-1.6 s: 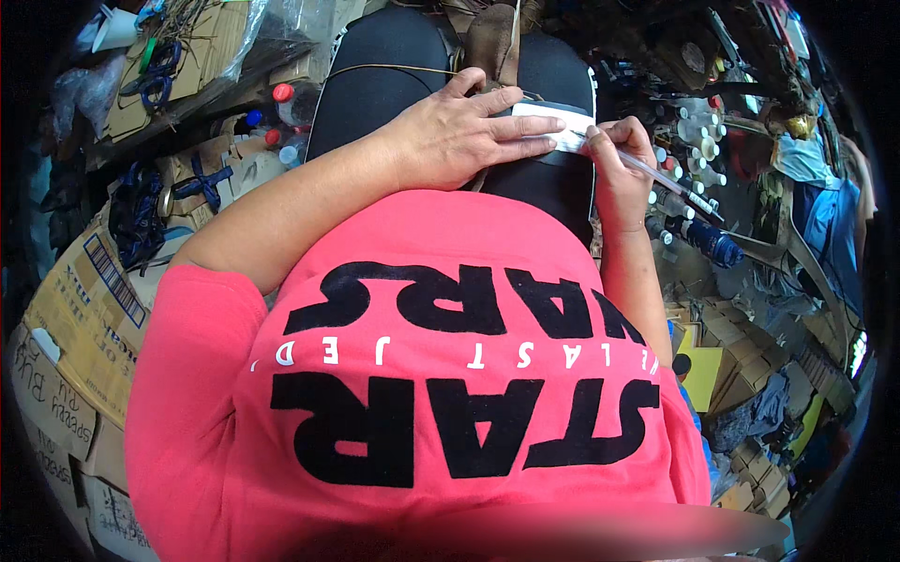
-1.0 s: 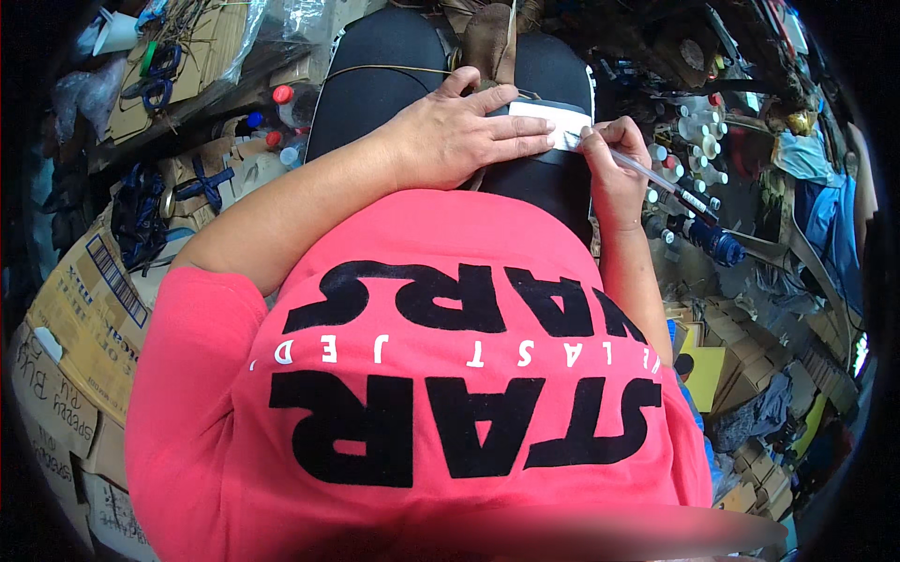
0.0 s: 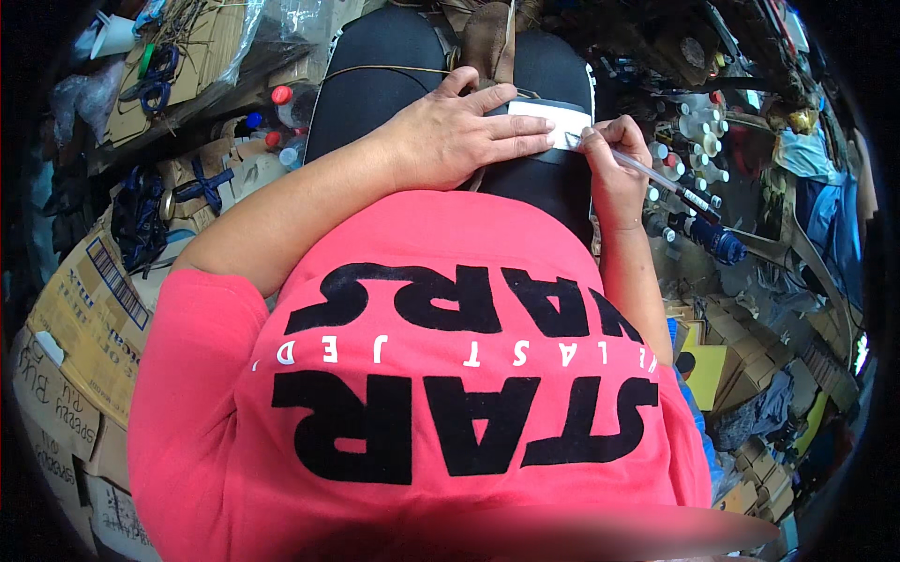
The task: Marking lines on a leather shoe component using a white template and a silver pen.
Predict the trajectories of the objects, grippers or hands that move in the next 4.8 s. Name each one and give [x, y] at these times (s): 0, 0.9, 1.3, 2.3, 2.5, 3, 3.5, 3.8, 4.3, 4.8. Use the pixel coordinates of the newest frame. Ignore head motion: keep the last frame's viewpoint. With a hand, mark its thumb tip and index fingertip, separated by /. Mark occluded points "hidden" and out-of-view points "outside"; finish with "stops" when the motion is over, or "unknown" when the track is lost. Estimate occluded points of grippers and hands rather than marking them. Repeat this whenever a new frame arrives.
left hand: [487, 143]/[547, 141] [484, 142]/[548, 142] [482, 142]/[549, 142] [472, 142]/[521, 140] [473, 142]/[522, 140] [475, 143]/[521, 139] [474, 145]/[521, 138] [479, 145]/[537, 139] unknown
right hand: [583, 128]/[595, 143] [588, 129]/[600, 146] [587, 129]/[600, 145] [616, 118]/[609, 110] [617, 118]/[609, 109] [630, 123]/[625, 111] [604, 126]/[606, 122] [573, 132]/[583, 143] stops

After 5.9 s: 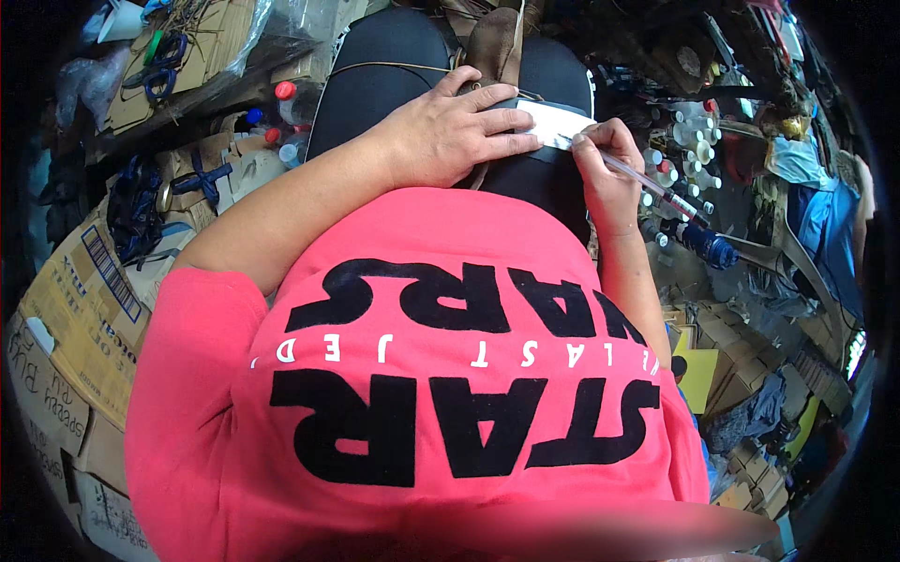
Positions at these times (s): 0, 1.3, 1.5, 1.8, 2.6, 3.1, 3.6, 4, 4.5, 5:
right hand: [572, 137]/[582, 146] [575, 136]/[585, 146] [573, 137]/[583, 146] [575, 138]/[585, 147] [593, 131]/[595, 131] [575, 140]/[583, 146] stops

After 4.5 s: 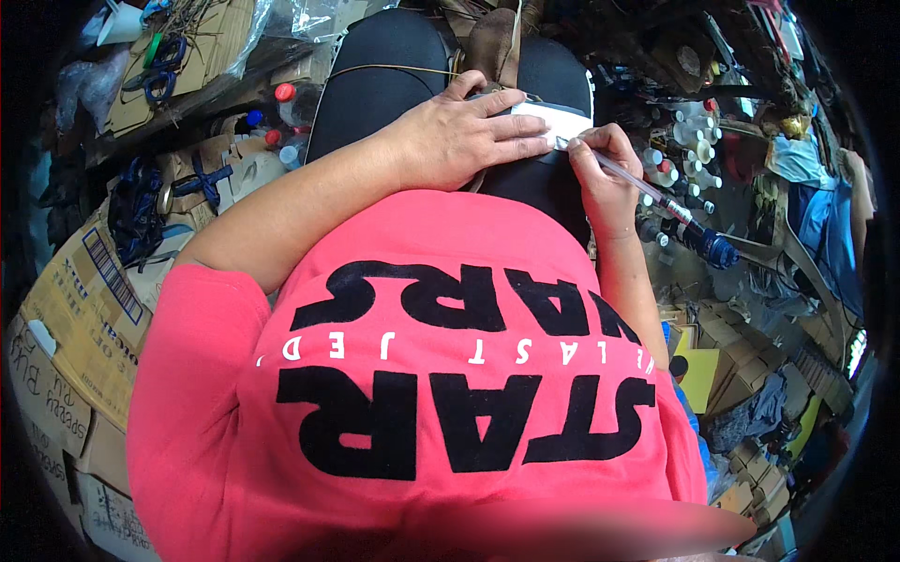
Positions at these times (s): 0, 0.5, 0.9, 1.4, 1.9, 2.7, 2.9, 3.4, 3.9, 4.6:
silver marking pen: [637, 183] [637, 182] [642, 184] [647, 181] [671, 196] [625, 185] [626, 185] [635, 179] stops
left hand: [490, 147]/[551, 144] [491, 148]/[549, 144] [490, 148]/[550, 144] [490, 148]/[549, 144] [488, 145]/[551, 144] [467, 143]/[515, 142] [476, 144]/[511, 140] [485, 140]/[513, 135] stops
right hand: [569, 142]/[580, 148] [572, 142]/[579, 148] [577, 142]/[584, 149] [582, 141]/[590, 149] [627, 128]/[620, 122] [575, 145]/[601, 118] [576, 143]/[599, 117] [583, 137]/[602, 114] stops

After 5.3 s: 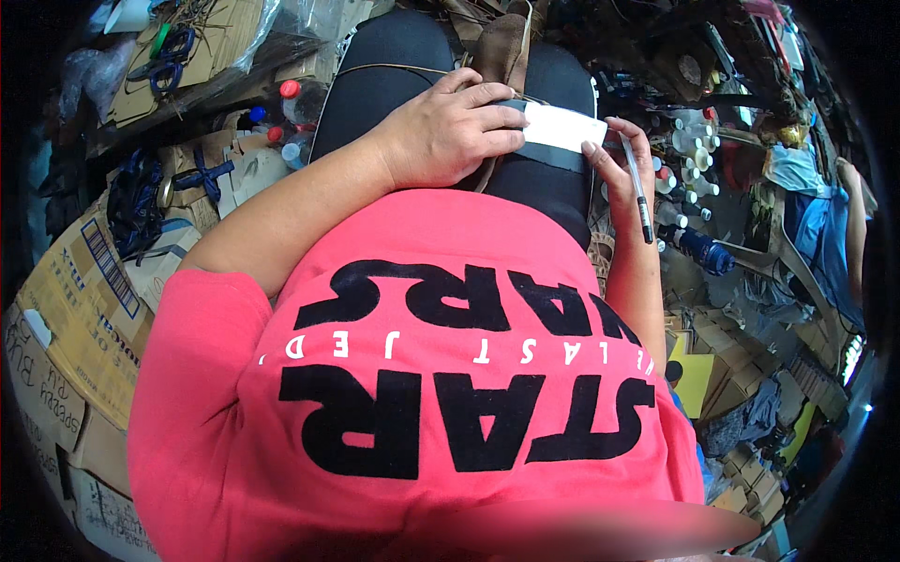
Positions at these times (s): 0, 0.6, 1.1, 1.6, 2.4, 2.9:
right hand: [584, 145]/[606, 121] [586, 144]/[607, 122] [586, 146]/[607, 122] [586, 146]/[607, 122] [587, 130]/[596, 131] [576, 131]/[592, 152]

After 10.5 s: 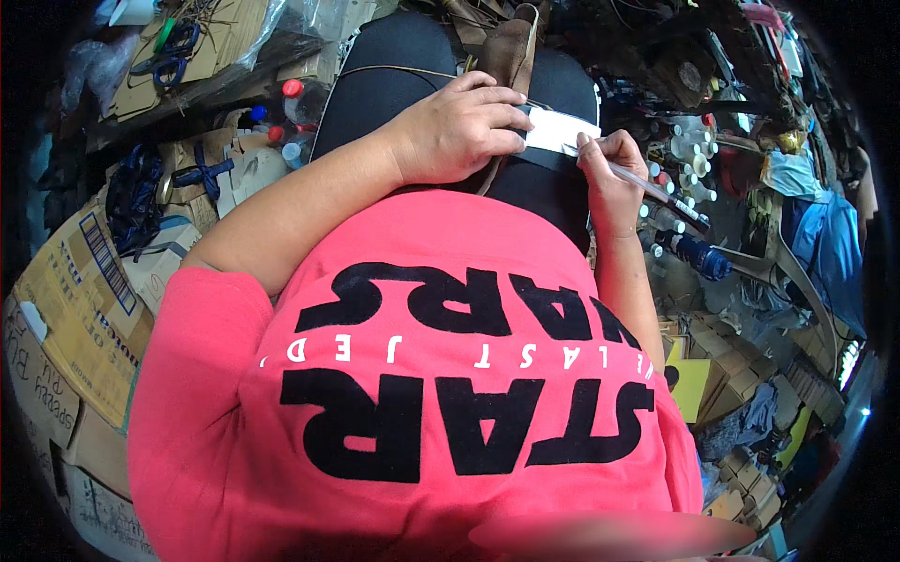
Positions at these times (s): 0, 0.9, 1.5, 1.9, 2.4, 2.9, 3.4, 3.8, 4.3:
right hand: [577, 136]/[593, 157] [582, 136]/[596, 156] [582, 134]/[595, 156] [582, 136]/[595, 156] [585, 135]/[599, 157] [584, 135]/[597, 157] [599, 131]/[607, 153] [613, 128]/[610, 135] [595, 144]/[598, 141]

